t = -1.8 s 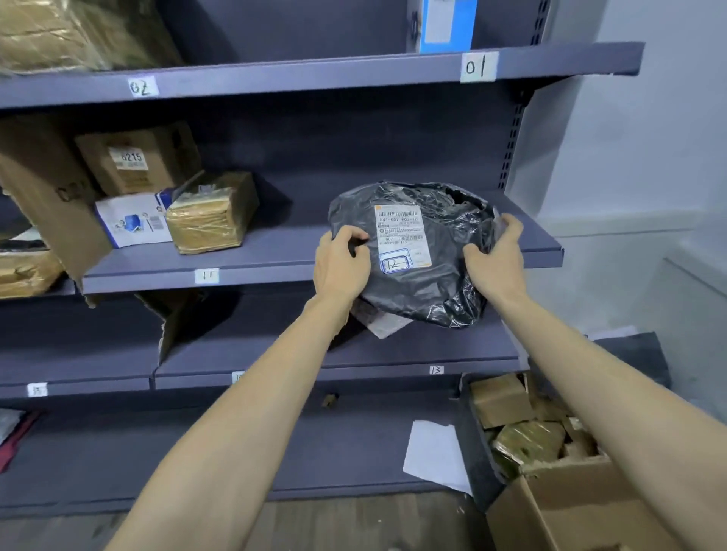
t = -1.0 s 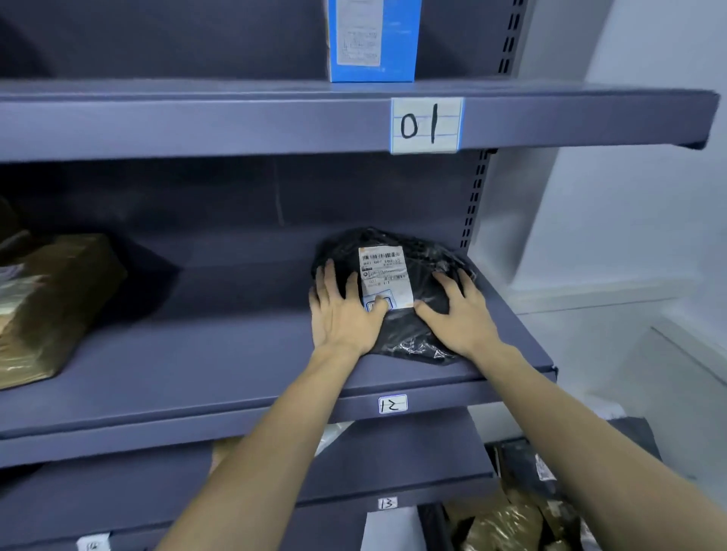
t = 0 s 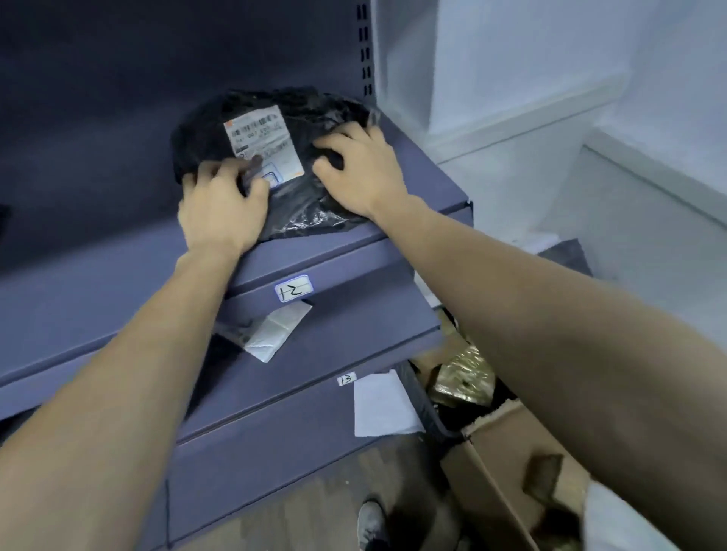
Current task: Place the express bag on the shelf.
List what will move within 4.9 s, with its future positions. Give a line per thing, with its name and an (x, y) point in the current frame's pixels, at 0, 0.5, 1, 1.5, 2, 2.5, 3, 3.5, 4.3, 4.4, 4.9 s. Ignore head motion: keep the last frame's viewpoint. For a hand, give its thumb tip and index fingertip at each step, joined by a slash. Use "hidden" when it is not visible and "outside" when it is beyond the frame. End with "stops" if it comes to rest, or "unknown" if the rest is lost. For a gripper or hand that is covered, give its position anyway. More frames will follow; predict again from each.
black plastic package: (278, 159) (341, 141) stops
white padded express bag: (625, 525) (625, 525) (625, 525) outside outside outside outside outside (225, 255) (208, 227) (244, 204)
left hand: (252, 177)/(247, 162) (517, 171)/(527, 159) outside outside/(657, 529) outside/(647, 534) outside/(700, 479) outside outside (73, 196)/(57, 163) (70, 173)/(60, 145) (180, 179)/(169, 161)
right hand: (318, 154)/(314, 139) (577, 206)/(583, 184) outside outside outside outside outside outside (275, 156)/(313, 90) (257, 137)/(292, 80) (271, 146)/(302, 119)

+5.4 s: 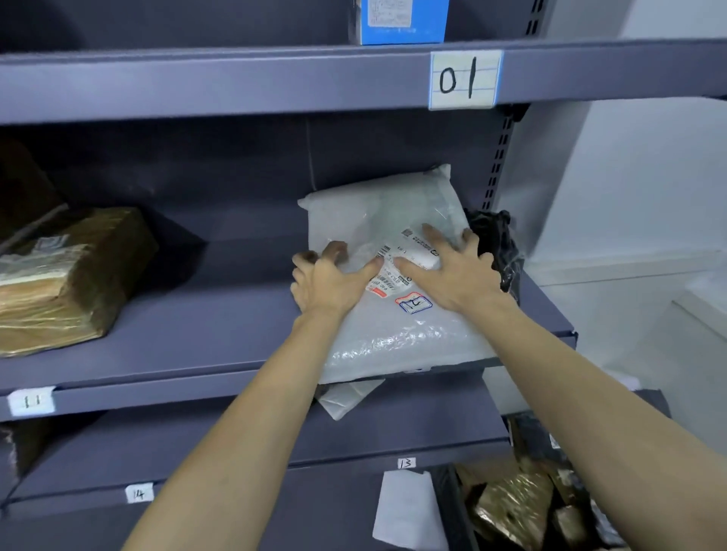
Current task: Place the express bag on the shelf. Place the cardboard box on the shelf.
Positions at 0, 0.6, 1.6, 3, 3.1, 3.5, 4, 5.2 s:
white padded express bag: (398, 276) (406, 270) (365, 254) stops
small narrow cardboard box: outside outside outside outside outside outside outside (477, 278)
left hand: (382, 258)/(348, 245) (391, 256)/(361, 241) outside outside outside outside outside (450, 319)/(439, 272)
right hand: (396, 259)/(424, 223) (401, 256)/(429, 228) outside outside outside outside outside (519, 305)/(503, 281)

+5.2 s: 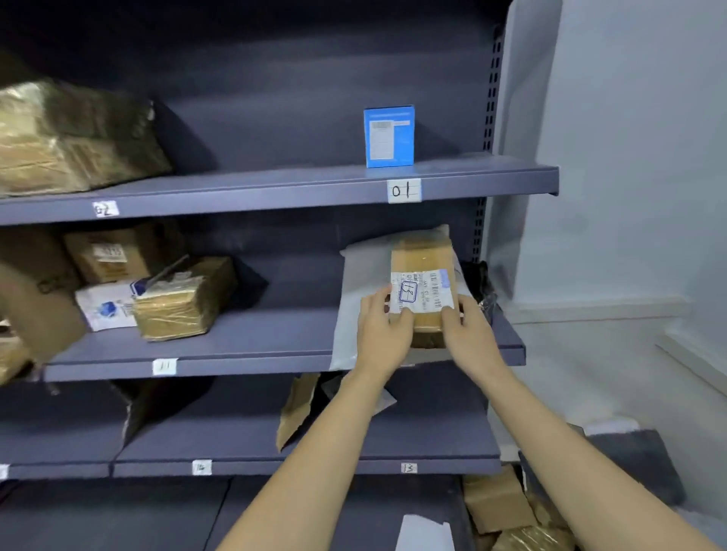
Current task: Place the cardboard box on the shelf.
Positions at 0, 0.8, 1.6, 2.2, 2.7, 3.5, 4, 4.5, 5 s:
small narrow cardboard box: (424, 290) (110, 325) outside outside outside outside outside outside (189, 501)
left hand: (405, 311)/(402, 286) (112, 344)/(117, 323) outside outside outside outside outside outside/(14, 453) (222, 492)/(236, 474)
right hand: (447, 305)/(444, 294) (157, 329)/(167, 318) (38, 334)/(44, 335) outside outside outside outside (8, 475)/(45, 464) (250, 514)/(274, 506)

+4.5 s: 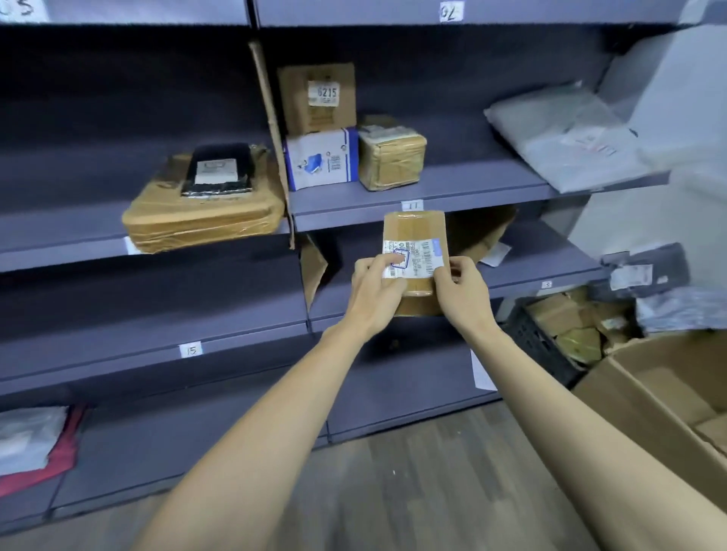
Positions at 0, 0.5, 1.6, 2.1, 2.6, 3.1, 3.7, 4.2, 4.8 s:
small narrow cardboard box: (415, 259) (594, 246) (507, 234) (509, 232) (547, 219) stops
wide flat cardboard box: (713, 432) (713, 432) (713, 432) (713, 432) (713, 432) (713, 432) outside outside outside
left hand: (397, 278)/(404, 257) (546, 271)/(548, 260) (484, 245)/(467, 241) (485, 237)/(468, 234) (572, 254)/(571, 245) outside outside outside/(724, 426) outside
right hand: (440, 262)/(440, 260) (592, 271)/(588, 272) (494, 241)/(489, 240) (496, 235)/(491, 238) (584, 254)/(586, 250) outside outside outside outside

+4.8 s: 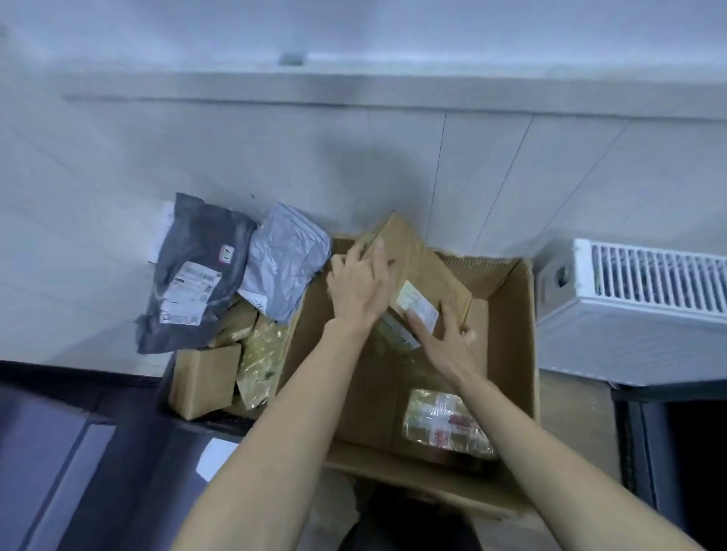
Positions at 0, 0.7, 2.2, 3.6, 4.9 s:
wide flat cardboard box: (411, 282) (394, 115) outside hidden hidden
left hand: (380, 243)/(386, 250) outside (319, 68)/outside unknown
right hand: (409, 311)/(445, 296) (430, 61)/(479, 83) outside unknown

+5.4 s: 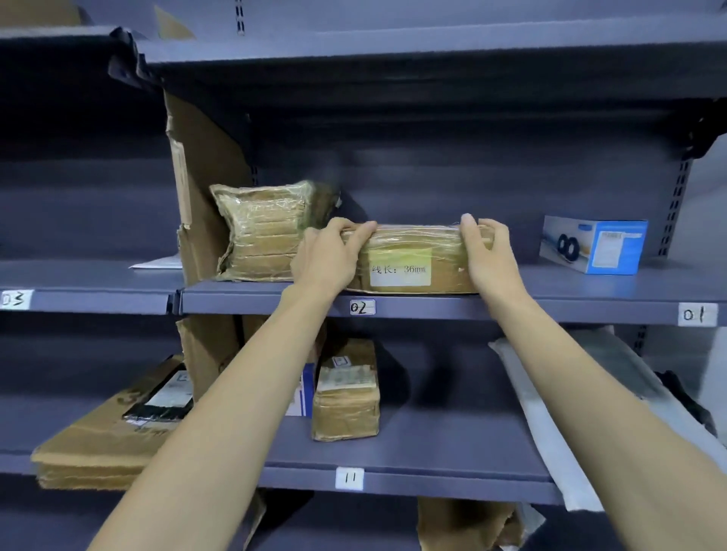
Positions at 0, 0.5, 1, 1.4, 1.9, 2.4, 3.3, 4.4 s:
wide flat cardboard box: (416, 259) (401, 245) (398, 246) (378, 244) hidden hidden hidden hidden
left hand: (370, 218)/(353, 224) (357, 223)/(344, 222) (357, 222)/(343, 222) (431, 241)/(435, 228) outside outside outside outside
right hand: (470, 216)/(477, 218) (429, 209)/(443, 217) (429, 215)/(450, 219) (466, 251)/(497, 247) outside unknown

